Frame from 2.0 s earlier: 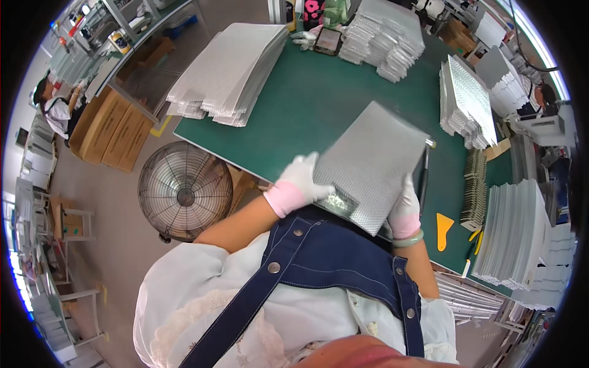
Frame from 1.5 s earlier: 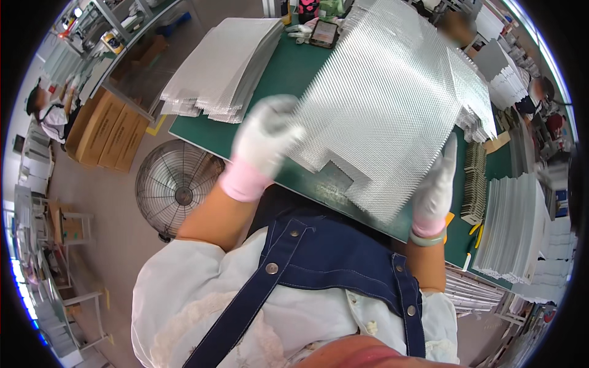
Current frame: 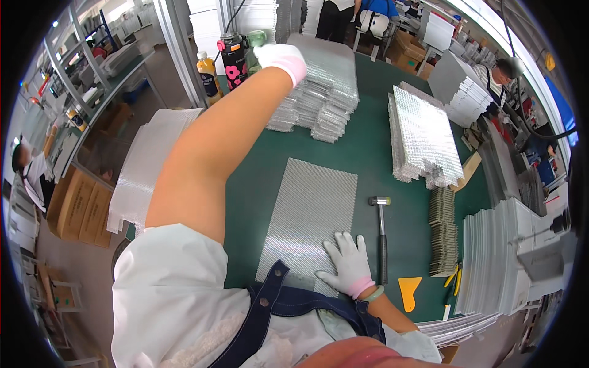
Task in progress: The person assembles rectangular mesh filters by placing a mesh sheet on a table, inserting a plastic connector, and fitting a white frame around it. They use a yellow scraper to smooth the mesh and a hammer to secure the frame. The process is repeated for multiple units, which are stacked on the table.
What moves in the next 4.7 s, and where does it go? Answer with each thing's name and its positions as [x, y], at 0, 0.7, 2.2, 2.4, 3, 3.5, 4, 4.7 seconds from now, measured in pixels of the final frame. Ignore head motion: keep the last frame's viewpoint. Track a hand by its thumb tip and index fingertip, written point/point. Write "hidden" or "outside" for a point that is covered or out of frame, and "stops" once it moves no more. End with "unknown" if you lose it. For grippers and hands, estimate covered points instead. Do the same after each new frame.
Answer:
metal mesh sheet: [324, 63] [321, 31] [307, 247] [308, 242] [308, 240] [309, 235] [313, 231] [313, 231]
shiny metal mesh sheet: [426, 132] [426, 132] [426, 132] [426, 132] [426, 132] [426, 132] [428, 127] [313, 151]
left hand: [291, 67]/[282, 60] [288, 52]/[280, 42] [281, 252]/[265, 235] [279, 251]/[265, 237] [278, 251]/[264, 236] [274, 256]/[276, 231] [281, 269]/[271, 241] [250, 242]/[269, 225]
right hand: [320, 273]/[328, 243] [320, 271]/[329, 241] [331, 270]/[356, 260] [330, 271]/[355, 260] [329, 270]/[351, 262] [329, 275]/[339, 252] [430, 125]/[432, 116] [366, 297]/[424, 275]

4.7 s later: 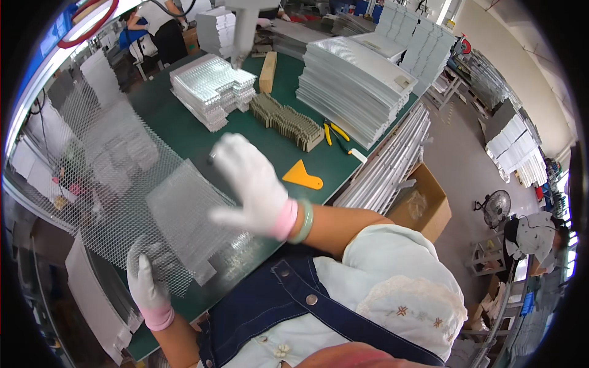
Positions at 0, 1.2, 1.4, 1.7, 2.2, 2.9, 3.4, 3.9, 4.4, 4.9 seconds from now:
shiny metal mesh sheet: [106, 175] [202, 221] [201, 220] [202, 222] [200, 224] [213, 230] [212, 232] [213, 238] [220, 245] [220, 245]
gray-green plastic connector: hidden hidden hidden hidden hidden [318, 133] [315, 147] [321, 141] [274, 282] [257, 273]
left hand: [139, 254]/[143, 237] [197, 244]/[182, 255] [198, 245]/[182, 256] [200, 246]/[182, 254] [222, 267]/[216, 267] [236, 292]/[240, 306] [215, 285]/[232, 285] [224, 278]/[234, 275] [229, 282]/[234, 280] [233, 281]/[238, 275]
right hand: [215, 209]/[219, 155] [228, 215]/[237, 200] [228, 216]/[240, 199] [228, 224]/[236, 200] [247, 258]/[239, 234] [315, 140]/[317, 134] [311, 154]/[320, 135] [315, 147]/[327, 138] [274, 274]/[273, 273] [260, 268]/[257, 268]

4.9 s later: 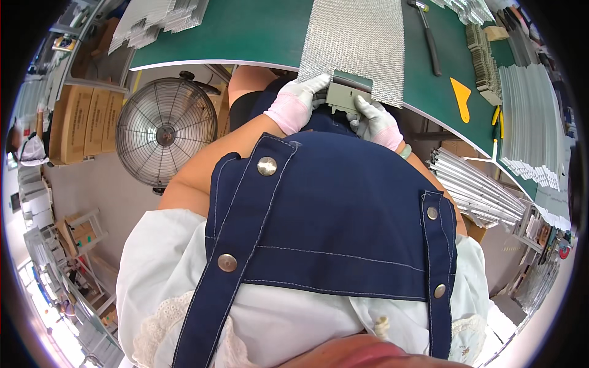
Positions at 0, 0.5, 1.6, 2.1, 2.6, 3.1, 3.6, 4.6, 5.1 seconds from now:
shiny metal mesh sheet: [354, 41] [353, 42] [368, 36] [372, 34] [366, 40] [365, 52] [366, 53] [372, 57] [375, 60]
gray-green plastic connector: [347, 98] [349, 94] [353, 81] [358, 81] [363, 94] [366, 103] [370, 108] [378, 109] [380, 117]
left hand: [323, 76]/[331, 79] [333, 87]/[331, 95] [349, 60]/[363, 39] [361, 65]/[370, 35] [363, 73]/[378, 54] [365, 76]/[382, 61] [369, 81]/[383, 61] unknown
right hand: [358, 96]/[352, 96] [383, 88]/[371, 87] [350, 84]/[336, 94] [360, 79]/[343, 90] [366, 91]/[347, 103] [368, 100]/[349, 107] [374, 102]/[363, 99] [383, 106]/[373, 98] [385, 111]/[376, 104]

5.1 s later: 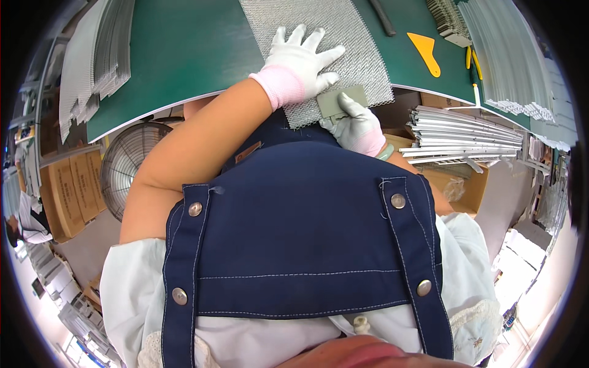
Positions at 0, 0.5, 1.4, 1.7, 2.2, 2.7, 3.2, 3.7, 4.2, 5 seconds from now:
shiny metal mesh sheet: [318, 41] [317, 40] [262, 25] [274, 45] [268, 42] [266, 41] [266, 41] [268, 42] [267, 44] [272, 41]
gray-green plastic connector: [341, 102] [341, 99] [193, 82] [205, 87] [205, 86] [206, 85] [208, 84] [208, 86] [206, 79] [199, 69]
yellow plastic scraper: [424, 52] [424, 52] [424, 52] [426, 46] [435, 55] [249, 61] [234, 63] [235, 68] [274, 33] [272, 34]
left hand: [331, 73]/[340, 46] [331, 70]/[341, 43] [214, 82]/[220, 68] [219, 94]/[232, 89] [209, 92]/[226, 95] [211, 90]/[227, 96] [215, 92]/[229, 100] [216, 92]/[229, 99] [208, 88]/[226, 96] [193, 62]/[202, 68]
right hand: [344, 95]/[333, 89] [344, 90]/[331, 85] [241, 92]/[242, 70] [425, 43]/[442, 42] [431, 62]/[444, 63] [262, 38]/[258, 37] [242, 43]/[245, 41] [238, 50]/[242, 48] [285, 20]/[286, 20] [282, 23]/[287, 22]

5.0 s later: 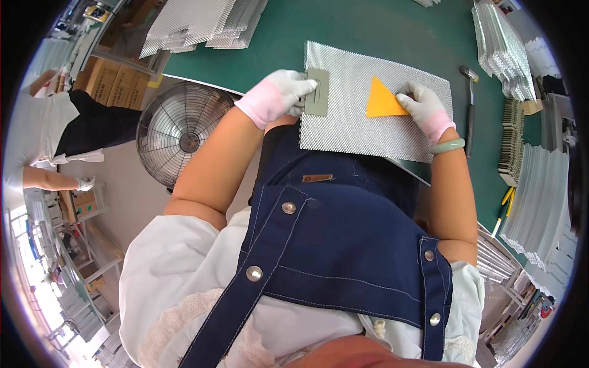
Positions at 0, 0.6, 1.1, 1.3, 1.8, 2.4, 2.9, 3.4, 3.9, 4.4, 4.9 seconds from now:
shiny metal mesh sheet: [379, 103] [384, 86] [411, 95] [410, 98] [411, 92] [413, 85] stops
gray-green plastic connector: [316, 92] [327, 69] [405, 159] [401, 156] [404, 154] [408, 139] stops
yellow plastic scraper: [385, 100] [412, 90] [481, 168] [483, 175] stops
white metal frame strip: hidden hidden hidden hidden hidden hidden [437, 259] [453, 184] [382, 220] [374, 185] [371, 201]
left hand: [315, 83]/[315, 89] [343, 76]/[343, 73] [394, 166]/[407, 137] [392, 174]/[408, 137] [397, 166]/[417, 135] [406, 147]/[423, 116] [436, 169]/[455, 143] [443, 44]/[452, 115] [370, 141]/[369, 124] [362, 117]/[348, 102] [347, 145]/[345, 149]
right hand: [399, 97]/[400, 97] [439, 97]/[436, 93] [485, 177]/[494, 176] [442, 152]/[458, 138] [432, 135]/[443, 119] [478, 234]/[479, 235] [454, 249]/[450, 246] [474, 251]/[476, 246] [436, 211]/[478, 189] [430, 160]/[453, 143] [423, 178]/[440, 168]

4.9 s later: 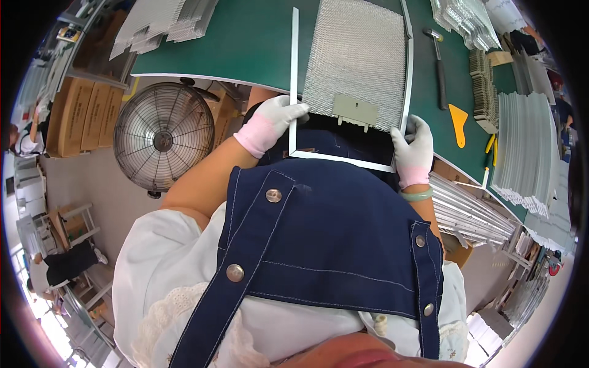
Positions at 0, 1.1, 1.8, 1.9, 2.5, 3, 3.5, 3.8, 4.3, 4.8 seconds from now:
shiny metal mesh sheet: [357, 60] [357, 60] [357, 60] [357, 60] [343, 77] [345, 78] [350, 82] [353, 82] [346, 88] [347, 90]
gray-green plastic connector: [354, 110] [354, 110] [354, 110] [354, 110] [352, 124] [352, 119] [346, 121] [343, 122] [345, 132] [346, 132]
white metal frame strip: [342, 160] [337, 161] [331, 160] [330, 161] [330, 163] [333, 153] [330, 151] [332, 151] [332, 147] [334, 142]
left hand: [307, 105]/[307, 112] [297, 118]/[301, 115] [288, 116]/[298, 111] [288, 117]/[298, 113] [284, 122]/[295, 116] [300, 101]/[303, 97] [299, 109]/[303, 109] [297, 104]/[303, 95] [298, 107]/[301, 101] [308, 101]/[309, 99]
right hand: [393, 129]/[410, 119] [398, 139]/[391, 135] [387, 139]/[380, 139] [384, 139]/[377, 140] [383, 142]/[377, 141] [389, 126]/[382, 122] [387, 134]/[385, 128] [385, 139]/[381, 129] [382, 131]/[381, 124] [380, 130]/[377, 124]

